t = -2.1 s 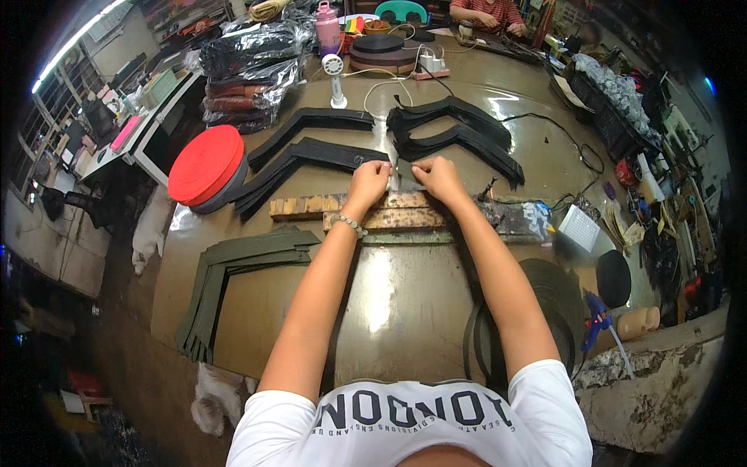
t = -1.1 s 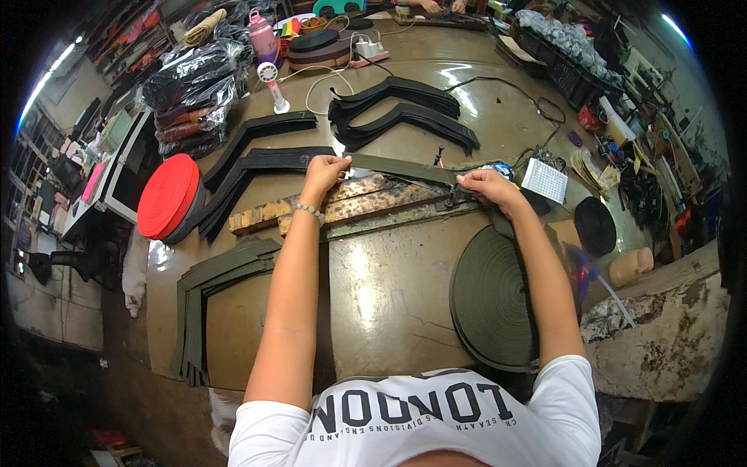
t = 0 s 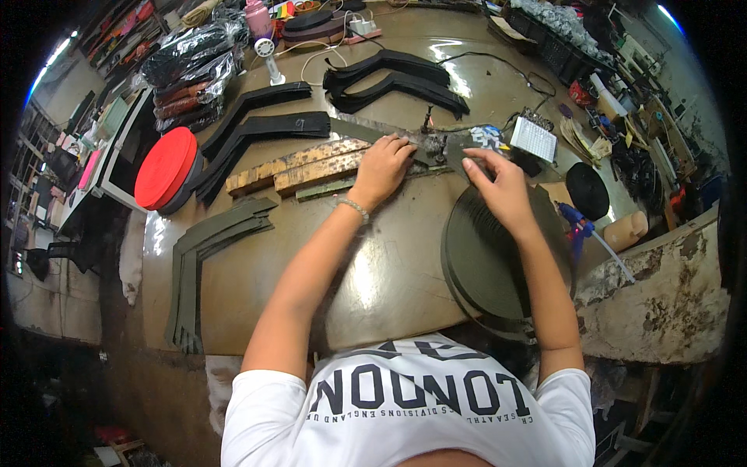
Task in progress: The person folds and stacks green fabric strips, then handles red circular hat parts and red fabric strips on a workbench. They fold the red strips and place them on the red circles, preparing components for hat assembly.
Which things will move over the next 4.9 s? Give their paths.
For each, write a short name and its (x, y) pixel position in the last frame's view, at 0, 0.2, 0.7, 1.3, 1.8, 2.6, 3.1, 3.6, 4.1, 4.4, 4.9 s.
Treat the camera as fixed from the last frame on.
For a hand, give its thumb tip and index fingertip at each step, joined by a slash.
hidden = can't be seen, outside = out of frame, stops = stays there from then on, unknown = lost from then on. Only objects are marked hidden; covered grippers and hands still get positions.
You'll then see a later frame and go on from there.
roll of olive green webbing: (502, 255) (500, 252) (500, 243) (499, 239) (501, 238) (494, 243) (492, 242) (491, 251) (492, 254) (495, 244) (510, 242)
olive green webbing strip: (364, 134) (312, 190) (302, 259) (300, 259) (299, 258) (333, 115) (345, 115) (347, 120) (349, 121) (287, 123) (200, 231)
left hand: (409, 157)/(414, 144) (366, 188)/(367, 173) (349, 222)/(340, 211) (351, 222)/(343, 212) (351, 222)/(343, 211) (338, 117)/(339, 124) (340, 120)/(332, 128) (341, 123)/(329, 137) (341, 122)/(328, 135) (273, 129)/(263, 128) (300, 145)/(298, 136)
right hand: (466, 164)/(468, 156) (433, 191)/(432, 180) (370, 209)/(369, 198) (369, 218)/(360, 202) (371, 221)/(352, 206) (436, 145)/(432, 140) (453, 120)/(459, 127) (449, 143)/(457, 153) (448, 150)/(454, 156) (479, 104)/(475, 106) (349, 118)/(353, 119)

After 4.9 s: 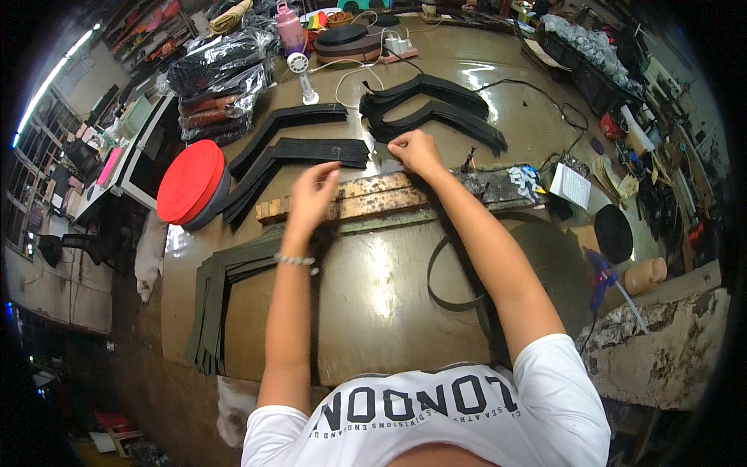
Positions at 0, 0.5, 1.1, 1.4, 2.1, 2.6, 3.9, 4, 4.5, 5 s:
roll of olive green webbing: (537, 286) (531, 291) (519, 288) (516, 290) (516, 293) (533, 292) (534, 283) (535, 283) (538, 286) (523, 290)
olive green webbing strip: hidden hidden (434, 166) (434, 167) (425, 166) (403, 183) (338, 295) (337, 295) (369, 265) (385, 146)
left hand: (335, 175)/(334, 164) (387, 151)/(380, 163) (384, 151)/(380, 164) (383, 151)/(378, 163) (374, 148)/(367, 145) (449, 201)/(456, 190) (394, 262)/(389, 251) (395, 262)/(389, 251) (394, 245)/(394, 239) (379, 143)/(374, 148)
right hand: (387, 148)/(390, 149) (411, 160)/(411, 148) (492, 180)/(496, 189) (489, 183)/(493, 191) (530, 170)/(529, 173) (712, 309)/(716, 284) (414, 264)/(404, 245) (412, 266)/(403, 246) (425, 270)/(421, 264) (502, 177)/(508, 185)

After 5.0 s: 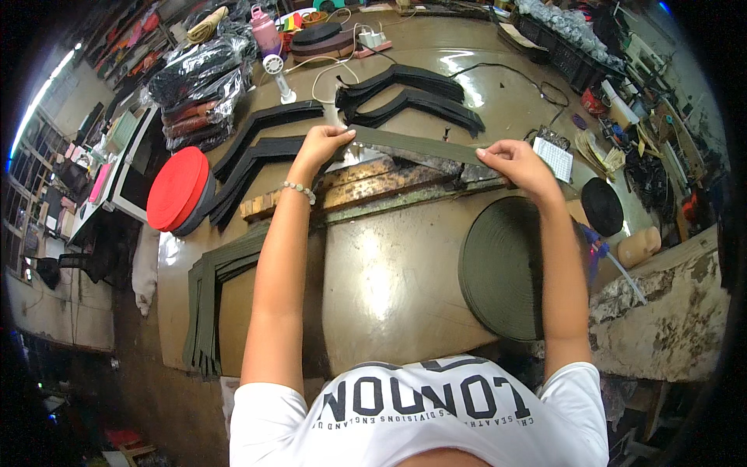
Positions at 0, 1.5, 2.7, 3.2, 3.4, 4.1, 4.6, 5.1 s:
stack of V-shaped olive green strips: (209, 266) (209, 266) (206, 276) (209, 275) (198, 278) (196, 256) (215, 270) (233, 269)
left hand: (355, 134)/(351, 139) (350, 139)/(343, 143) (220, 286)/(184, 273) (224, 286)/(197, 277) (218, 285)/(188, 277) (199, 273)/(182, 262) (225, 292)/(199, 283) (242, 286)/(220, 281)
right hand: (477, 155)/(485, 163) (483, 149)/(488, 155) (324, 310)/(310, 278) (228, 273)/(220, 254) (216, 271)/(211, 255) (220, 253)/(218, 227) (240, 283)/(231, 245) (261, 274)/(247, 249)

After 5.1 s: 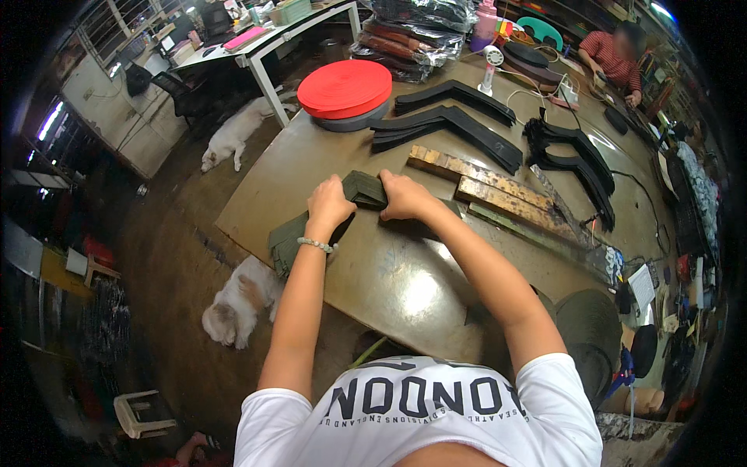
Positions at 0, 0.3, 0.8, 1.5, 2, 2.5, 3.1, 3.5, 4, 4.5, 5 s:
stack of V-shaped olive green strips: (364, 190) (363, 193) (379, 193) (461, 198) (489, 202) (499, 194) (506, 203) (507, 192) stops
left hand: (356, 210)/(337, 191) (363, 214)/(345, 199) (365, 203)/(360, 188) (460, 181)/(472, 148) (479, 195)/(492, 173) (501, 166)/(508, 148) (519, 185)/(530, 163) (515, 178)/(529, 151) stops
right hand: (383, 213)/(385, 183) (372, 209)/(378, 182) (393, 210)/(391, 177) (469, 208)/(477, 162) (493, 208)/(511, 149) (487, 230)/(518, 183) (532, 218)/(532, 195) (528, 215)/(530, 194) (531, 217)/(532, 197) (535, 220)/(532, 200) (523, 235)/(530, 203)

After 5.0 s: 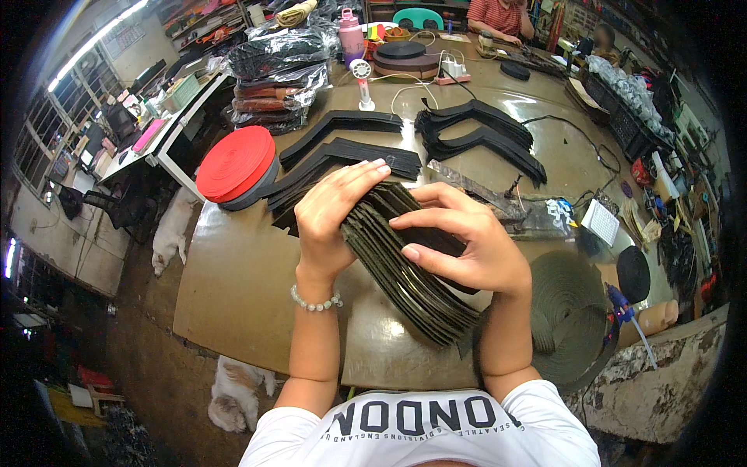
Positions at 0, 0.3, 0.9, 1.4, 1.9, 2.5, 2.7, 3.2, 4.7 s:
stack of V-shaped olive green strips: (377, 223) (380, 220) (382, 219) (378, 213) (376, 214) (375, 211) (375, 212) (376, 212) (388, 244)
right hand: (407, 259)/(402, 223) (420, 238)/(406, 210) (422, 242)/(417, 225) (415, 260)/(406, 234) (406, 272)/(405, 237) (406, 271)/(400, 240) (405, 273)/(402, 240) (405, 274)/(401, 240) (430, 237)/(424, 202)

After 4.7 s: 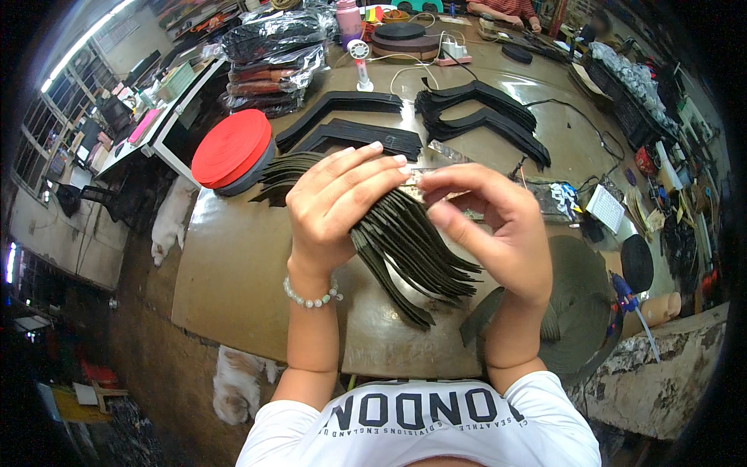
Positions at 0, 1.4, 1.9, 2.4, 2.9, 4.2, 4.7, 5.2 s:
stack of V-shaped olive green strips: (388, 226) (386, 240) (383, 249) (386, 251) (392, 232) (394, 221) (387, 216) (390, 213)
left hand: (391, 193)/(395, 167) (373, 211)/(390, 169) (389, 212)/(403, 185) (395, 211)/(414, 189) (394, 209)/(402, 179) (387, 193)/(368, 140) (379, 193)/(370, 137) (382, 192)/(393, 149)
right hand: (433, 219)/(427, 181) (413, 228)/(401, 205) (407, 248)/(407, 218) (411, 243)/(408, 215) (422, 258)/(433, 226) (426, 241)/(432, 232) (425, 244)/(420, 229) (405, 242)/(409, 216)

